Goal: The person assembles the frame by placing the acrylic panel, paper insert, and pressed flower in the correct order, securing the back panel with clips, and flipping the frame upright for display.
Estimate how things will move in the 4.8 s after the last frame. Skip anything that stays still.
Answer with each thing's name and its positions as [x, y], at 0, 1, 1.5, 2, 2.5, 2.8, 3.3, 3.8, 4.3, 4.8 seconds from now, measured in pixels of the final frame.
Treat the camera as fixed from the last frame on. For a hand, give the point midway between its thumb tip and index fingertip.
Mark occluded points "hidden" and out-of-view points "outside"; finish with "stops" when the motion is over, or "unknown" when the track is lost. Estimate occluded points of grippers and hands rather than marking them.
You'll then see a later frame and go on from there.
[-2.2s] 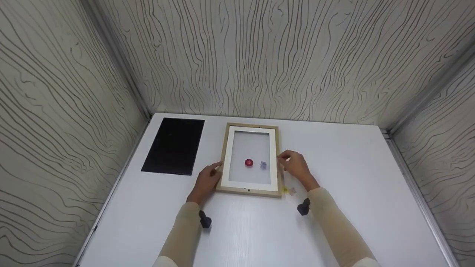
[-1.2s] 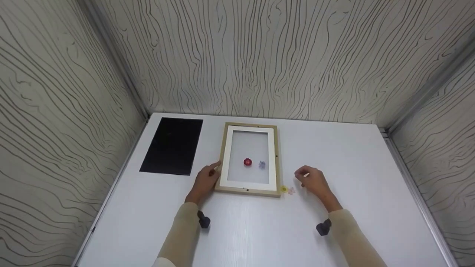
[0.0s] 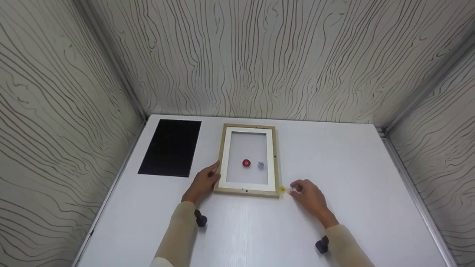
pale pink pressed flower: [289, 191] [289, 192] [291, 191] [294, 187] [294, 187] [296, 188] [293, 187] [290, 181] [286, 171] [284, 163]
right hand: [296, 195] [297, 196] [299, 195] [299, 192] [300, 193] [301, 193] [298, 192] [296, 185] [292, 176] [290, 169]

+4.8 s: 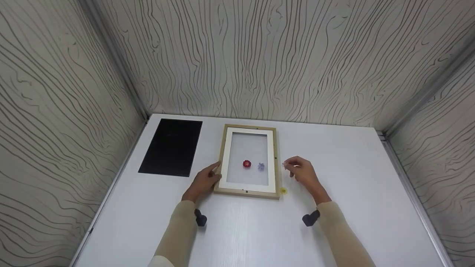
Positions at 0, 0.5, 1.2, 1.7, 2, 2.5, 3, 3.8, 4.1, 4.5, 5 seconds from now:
pale pink pressed flower: [284, 165] [280, 158] [272, 155] [269, 154] [267, 153] [264, 151] [260, 149] [259, 152] [259, 153] [258, 155] [259, 157]
right hand: [290, 170] [287, 164] [280, 161] [276, 158] [275, 157] [271, 156] [268, 154] stops

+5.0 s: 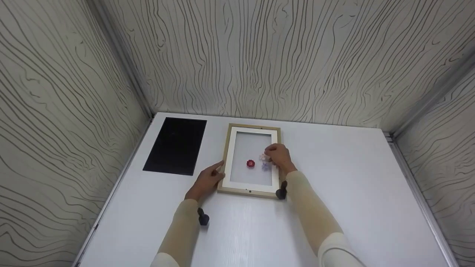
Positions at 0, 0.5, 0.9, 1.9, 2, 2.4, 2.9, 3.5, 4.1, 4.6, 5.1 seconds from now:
right hand: [271, 157] [273, 156] [275, 155] [288, 166] [290, 168] [296, 177] [295, 188] [290, 193] [292, 196] [294, 196] [297, 195]

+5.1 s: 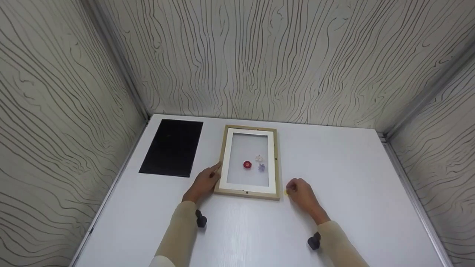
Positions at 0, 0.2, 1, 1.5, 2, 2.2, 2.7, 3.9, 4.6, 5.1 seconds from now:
yellow pressed flower: [287, 193] [288, 193] [290, 191] [291, 191] [293, 189] [293, 188] [293, 185] [284, 167] [275, 162] [267, 159]
right hand: [293, 195] [294, 195] [295, 196] [298, 194] [301, 190] [301, 189] [299, 187] [291, 173] [283, 168] [274, 164]

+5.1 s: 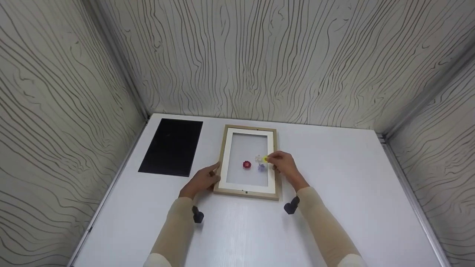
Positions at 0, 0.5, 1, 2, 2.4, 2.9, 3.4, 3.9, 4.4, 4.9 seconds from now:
yellow pressed flower: [266, 159] [263, 155] [259, 151] [253, 150] [250, 152] [248, 154] stops
right hand: [273, 164] [271, 160] [267, 156] [261, 157] [258, 158] [257, 160] [257, 158] [261, 157] [265, 157] [276, 163]

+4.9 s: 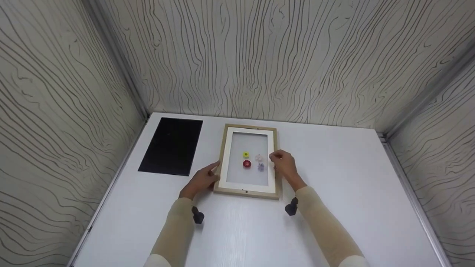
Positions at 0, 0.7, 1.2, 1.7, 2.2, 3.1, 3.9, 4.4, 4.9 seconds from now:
left hand: [225, 175] [224, 178] [224, 178] [216, 174] [196, 168] [165, 169] [160, 170] [160, 172] [158, 175]
right hand: [276, 162] [283, 172] [282, 176] stops

